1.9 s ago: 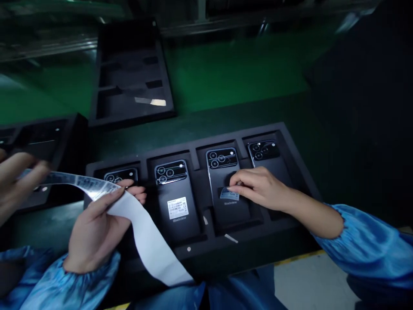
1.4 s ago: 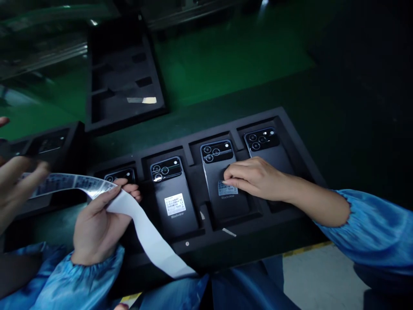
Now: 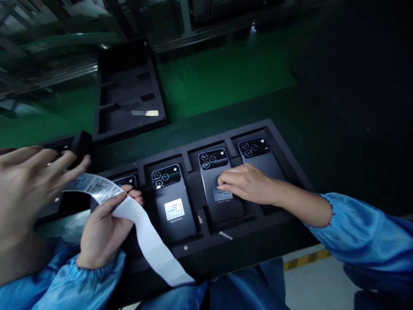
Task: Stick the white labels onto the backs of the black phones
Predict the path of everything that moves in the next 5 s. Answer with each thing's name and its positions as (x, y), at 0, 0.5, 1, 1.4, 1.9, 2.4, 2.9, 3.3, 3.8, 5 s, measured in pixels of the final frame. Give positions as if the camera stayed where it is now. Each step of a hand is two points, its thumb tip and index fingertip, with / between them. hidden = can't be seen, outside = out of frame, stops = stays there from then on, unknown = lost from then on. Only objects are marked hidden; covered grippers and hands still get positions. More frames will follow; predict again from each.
right hand: (220, 184)/(223, 188) (220, 185)/(224, 188) (220, 185)/(224, 188) (220, 185)/(224, 187) (220, 185)/(223, 188) (220, 186)/(224, 187) (219, 201)/(223, 185) (221, 198)/(223, 185) (221, 190)/(226, 186) (208, 173)/(202, 163)

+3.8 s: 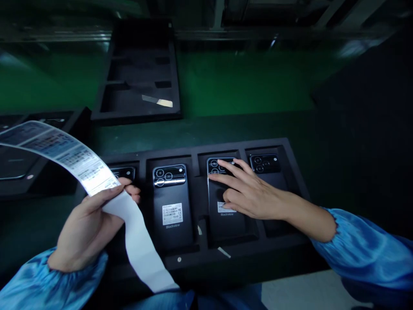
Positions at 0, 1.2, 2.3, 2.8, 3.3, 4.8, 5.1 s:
long white label backing strip: (121, 204) (121, 205) (121, 205) (123, 209) (125, 209) (161, 218) (173, 226)
small white printed label: hidden hidden hidden hidden hidden (159, 190) (167, 198)
left hand: (122, 191)/(127, 179) (121, 192)/(126, 180) (122, 193)/(126, 181) (124, 193)/(124, 180) (124, 195)/(130, 179) (170, 201)/(176, 188) (182, 216)/(187, 197)
right hand: (226, 202)/(231, 199) (215, 182)/(210, 169) (218, 194)/(211, 169) (222, 198)/(213, 171) (221, 193)/(214, 172) (255, 218)/(250, 200) (249, 212)/(239, 191)

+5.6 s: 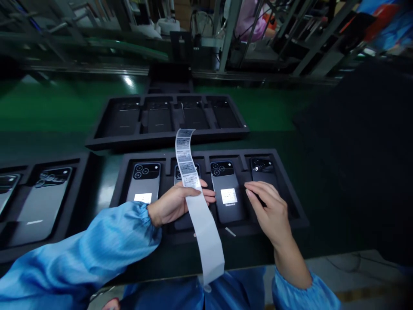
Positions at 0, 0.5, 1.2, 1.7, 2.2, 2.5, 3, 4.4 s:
long white label backing strip: (196, 203) (200, 208) (195, 211) (187, 197) (187, 194) (187, 193) (174, 186) (173, 184)
small white printed label: (192, 183) (198, 193) (193, 199) (262, 182) (270, 202) (270, 145) (276, 192) (274, 193)
left hand: (205, 193)/(208, 185) (213, 205)/(217, 202) (197, 182)/(209, 191) (192, 178)/(203, 181) unknown
right hand: (249, 193)/(243, 187) (204, 184)/(195, 178) (203, 195)/(196, 191) (273, 185)/(272, 181) (265, 203)/(268, 161) (271, 165)/(275, 146) (278, 186)/(279, 190) (275, 184)/(276, 191)

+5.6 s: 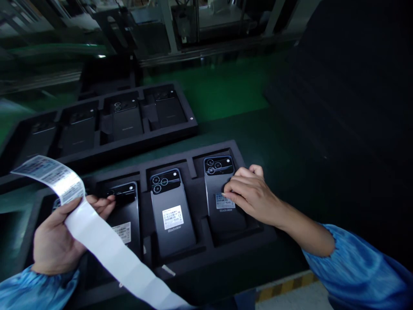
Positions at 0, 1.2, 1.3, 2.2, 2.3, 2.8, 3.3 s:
long white label backing strip: (83, 221) (83, 223) (82, 223) (83, 228) (82, 229) (78, 231) (76, 234)
small white printed label: (225, 201) (224, 202) (225, 201) (224, 194) (223, 191) stops
right hand: (225, 189)/(231, 197) (223, 198)/(227, 196) (222, 203)/(227, 195) (215, 191)/(215, 170) (215, 185)/(215, 166) (221, 174)/(215, 159) (232, 178)/(228, 164)

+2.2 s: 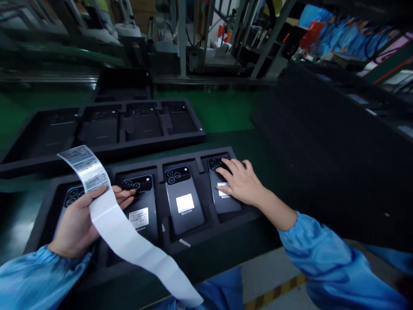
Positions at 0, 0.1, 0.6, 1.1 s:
right hand: (218, 186)/(218, 170) (218, 181)/(218, 167) (222, 173)/(217, 161) (230, 177)/(227, 166)

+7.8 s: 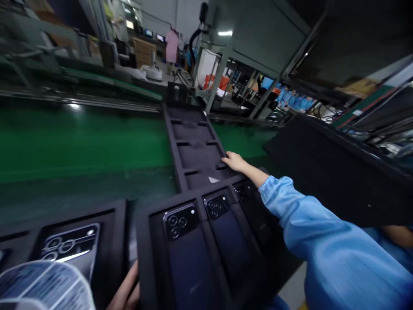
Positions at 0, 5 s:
empty black foam tray: (196, 148) (205, 144)
right hand: (221, 160)/(224, 159) (203, 234)/(194, 236)

